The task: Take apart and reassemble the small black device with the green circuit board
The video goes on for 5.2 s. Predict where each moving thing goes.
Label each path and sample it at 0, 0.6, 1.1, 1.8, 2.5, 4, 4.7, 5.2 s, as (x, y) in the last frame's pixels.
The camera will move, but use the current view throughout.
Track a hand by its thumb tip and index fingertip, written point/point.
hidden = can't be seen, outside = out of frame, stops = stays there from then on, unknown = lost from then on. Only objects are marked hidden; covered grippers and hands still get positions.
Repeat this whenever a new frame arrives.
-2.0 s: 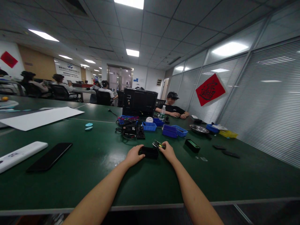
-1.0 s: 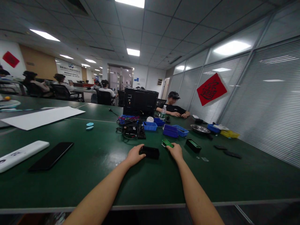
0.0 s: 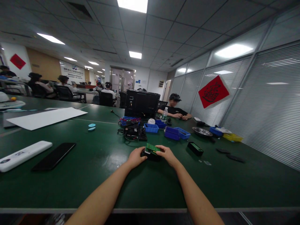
black device casing: (152, 155) (152, 155) (152, 155) (152, 154) (159, 150) (171, 147) (164, 147) (165, 149)
green circuit board: (152, 149) (152, 149) (152, 150) (152, 151) (159, 149) hidden hidden hidden
right hand: (157, 152)/(155, 147) (157, 153)/(155, 147) (156, 154)/(154, 148) (156, 154)/(154, 149) (160, 153)/(162, 148) (171, 149)/(176, 146) (164, 152)/(166, 145) (166, 146)/(168, 145)

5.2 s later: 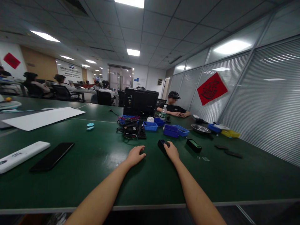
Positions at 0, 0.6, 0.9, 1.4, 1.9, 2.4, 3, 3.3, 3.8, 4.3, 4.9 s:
black device casing: (164, 146) (159, 148) (153, 148) (147, 148) (145, 149) (143, 148) (140, 149) (125, 147) (98, 140) (98, 139) (109, 142)
left hand: (144, 155)/(145, 147) (144, 155)/(145, 147) (146, 152)/(144, 144) (146, 153)/(142, 140) (148, 156)/(146, 144) (143, 154)/(145, 145) (140, 154)/(142, 146) (125, 152)/(126, 144) (101, 142)/(94, 137) (101, 141)/(93, 138) (112, 144)/(106, 139)
right hand: (165, 144)/(167, 142) (159, 146)/(161, 142) (154, 148)/(155, 143) (154, 147)/(152, 148) (152, 152)/(148, 148) (155, 148)/(153, 147) (157, 147)/(155, 146) (157, 146)/(156, 146) (156, 146)/(155, 145) (158, 145)/(157, 144) (155, 148)/(153, 147)

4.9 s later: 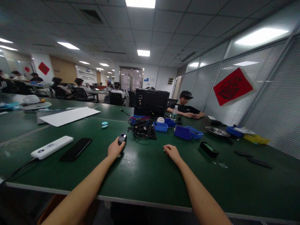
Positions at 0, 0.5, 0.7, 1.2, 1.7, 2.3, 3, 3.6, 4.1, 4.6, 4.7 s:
black device casing: (122, 140) (154, 147) (161, 149) (161, 146) (177, 145) (168, 145) (178, 144) (159, 152) (158, 150) (160, 152) (160, 152)
left hand: (124, 142)/(119, 138) (156, 155)/(151, 144) (160, 159)/(157, 146) (152, 154)/(156, 149) (151, 154)/(155, 150) (153, 155)/(155, 151) (153, 155)/(155, 151) (153, 155)/(153, 142) (153, 153)/(153, 142) (156, 158)/(154, 145) (156, 158)/(154, 145)
right hand: (165, 149)/(163, 148) (166, 149)/(163, 148) (165, 145)/(164, 143) (161, 149)/(165, 141) (175, 147)/(182, 142) (167, 149)/(172, 141) (177, 147)/(183, 146) (166, 146)/(163, 152) (178, 142)/(178, 145) (176, 147)/(178, 146) (178, 147)/(180, 146)

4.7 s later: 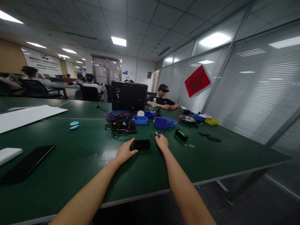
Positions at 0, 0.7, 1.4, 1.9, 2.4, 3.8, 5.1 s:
black device casing: (141, 145) (141, 145) (143, 145) (143, 145) (142, 146) (161, 137) (147, 141)
green circuit board: (155, 135) (156, 136) (154, 134) (155, 129) (144, 139) (161, 134) hidden
right hand: (157, 137)/(158, 136) (159, 135)/(160, 136) (155, 136)/(159, 135) (157, 133)/(155, 131) (148, 142)/(147, 138) (161, 135)/(164, 136) (150, 136)/(148, 135)

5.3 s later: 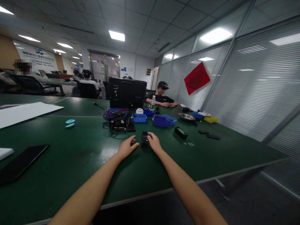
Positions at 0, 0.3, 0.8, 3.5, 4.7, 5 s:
black device casing: (145, 139) (133, 138) (131, 138) (81, 139) (110, 138) (128, 137)
left hand: (138, 144)/(136, 136) (137, 143)/(133, 132) (132, 142)/(131, 134) (85, 142)/(72, 134) (113, 142)/(104, 134) (132, 141)/(123, 134)
right hand: (149, 136)/(147, 133) (139, 141)/(136, 139) (147, 135)/(147, 140) unknown

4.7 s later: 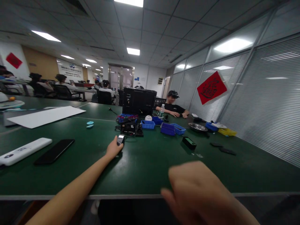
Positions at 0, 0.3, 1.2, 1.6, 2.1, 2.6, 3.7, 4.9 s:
black device casing: (120, 140) (136, 141) (159, 139) (159, 139) (159, 139) (159, 139) (161, 138) (151, 142)
left hand: (123, 144)/(116, 136) (139, 144)/(132, 138) (137, 140)/(136, 138) (138, 140)/(137, 138) (139, 141)/(138, 139) (141, 141)/(140, 139) stops
right hand: (165, 168)/(174, 179) (154, 141)/(158, 143) (157, 143)/(163, 137) (158, 143)/(162, 138) (158, 143)/(162, 138) (157, 142)/(162, 137) (160, 142)/(164, 141) (158, 139)/(156, 142)

